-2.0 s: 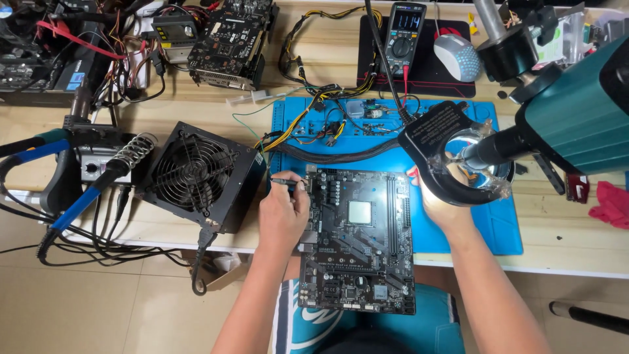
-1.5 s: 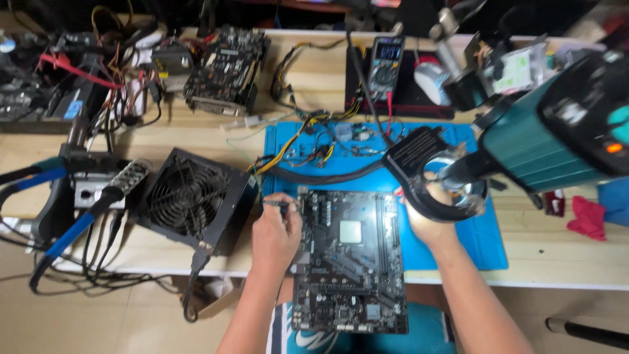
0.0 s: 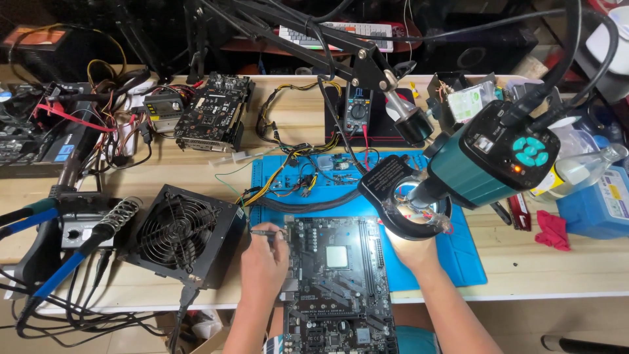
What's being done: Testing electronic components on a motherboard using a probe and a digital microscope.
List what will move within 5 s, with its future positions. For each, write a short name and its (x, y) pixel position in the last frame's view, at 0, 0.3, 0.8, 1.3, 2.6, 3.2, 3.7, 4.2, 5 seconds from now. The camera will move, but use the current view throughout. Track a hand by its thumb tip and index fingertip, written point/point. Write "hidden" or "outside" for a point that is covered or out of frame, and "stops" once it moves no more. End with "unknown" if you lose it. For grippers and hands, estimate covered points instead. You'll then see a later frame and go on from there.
black multimeter probe: (265, 233) (265, 233) (265, 233) (266, 234) (293, 238) hidden hidden hidden hidden
left hand: (279, 239)/(277, 233) (279, 238)/(277, 233) (280, 238)/(277, 234) (280, 238)/(277, 234) (310, 244)/(309, 235) (406, 236)/(393, 245) unknown
right hand: (388, 217)/(383, 215) (388, 218)/(382, 215) (388, 219)/(381, 214) (388, 220)/(379, 214) (394, 216)/(383, 204) (409, 204)/(393, 202) (405, 210)/(390, 215) (405, 218)/(398, 237) (396, 224)/(392, 226)

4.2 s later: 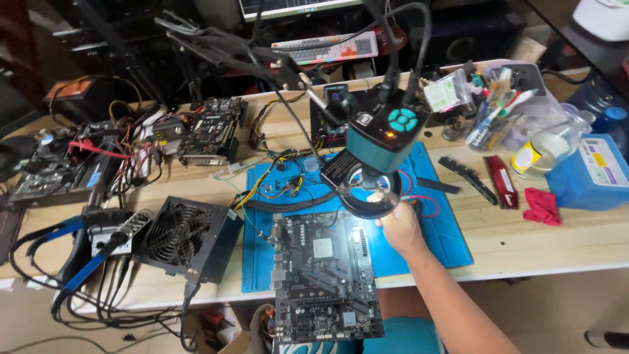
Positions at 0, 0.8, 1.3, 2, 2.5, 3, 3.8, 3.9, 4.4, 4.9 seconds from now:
black multimeter probe: hidden hidden (283, 237) (248, 258) (258, 263) (259, 266) (252, 327) (257, 324) (264, 327) (261, 334)
red multimeter probe: (393, 204) (392, 212) (389, 212) (393, 201) (388, 199) (384, 199) (386, 200) (380, 199) (390, 224) (364, 200)
left hand: outside (365, 233)/(370, 236) (274, 236)/(280, 230) (232, 238)/(250, 242) (241, 238)/(257, 246) (246, 238)/(261, 252) (266, 318)/(268, 321) (269, 322)/(270, 317) (283, 329)/(290, 321) (282, 327)/(289, 317)
right hand: (379, 206)/(375, 225) (378, 214)/(374, 216) (383, 215)/(383, 215) (385, 204)/(380, 196) (379, 206)/(373, 198) (374, 207)/(369, 198) (367, 206)/(364, 198) (365, 207)/(362, 199) (356, 208)/(353, 199) (361, 207)/(360, 199)

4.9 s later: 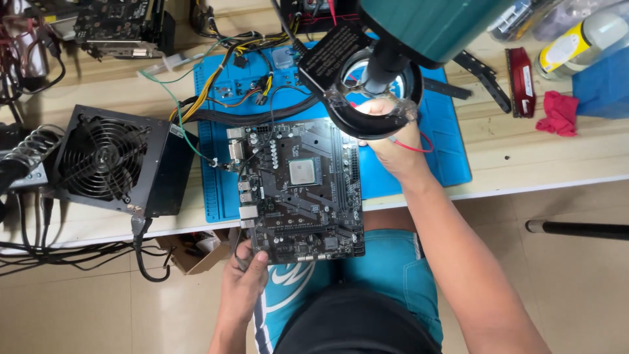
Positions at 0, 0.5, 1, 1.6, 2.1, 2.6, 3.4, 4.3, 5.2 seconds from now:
black multimeter probe: (241, 262) (240, 262) (240, 264) (233, 249) (234, 248) (241, 251) (244, 249) (246, 248) (240, 245)
red multimeter probe: (360, 108) (365, 113) (371, 116) (372, 116) (370, 115) (367, 115) (370, 115) (370, 117) (376, 112)
left hand: (264, 254)/(270, 241) (263, 253)/(268, 249) (259, 254)/(269, 244) (255, 241)/(262, 235) (256, 241)/(261, 238) (260, 239)/(264, 239) (264, 239)/(269, 236) (268, 238)/(271, 233) (259, 237)/(264, 232)
right hand: (355, 118)/(354, 106) (355, 118)/(356, 107) (352, 117)/(351, 108) (350, 120)/(350, 111) (347, 124)/(347, 115) (343, 125)/(342, 116) (344, 125)/(344, 118) (345, 129)/(345, 123) (346, 130)/(347, 124)

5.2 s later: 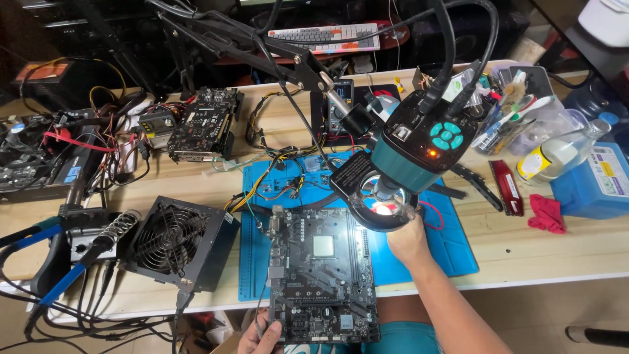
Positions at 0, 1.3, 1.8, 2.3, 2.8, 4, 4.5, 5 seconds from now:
black multimeter probe: (259, 328) (259, 328) (249, 325) (226, 328) (236, 282) (256, 251) (260, 262) (258, 261)
red multimeter probe: (386, 207) (386, 206) (388, 207) (396, 205) (398, 205) (392, 210) (407, 217) (396, 215)
left hand: (279, 321)/(283, 316) (279, 321)/(281, 313) (264, 315)/(274, 317) (236, 320)/(256, 326) (245, 270)/(257, 260) (268, 255)/(276, 249) (273, 262)/(280, 267) (272, 261)/(281, 264)

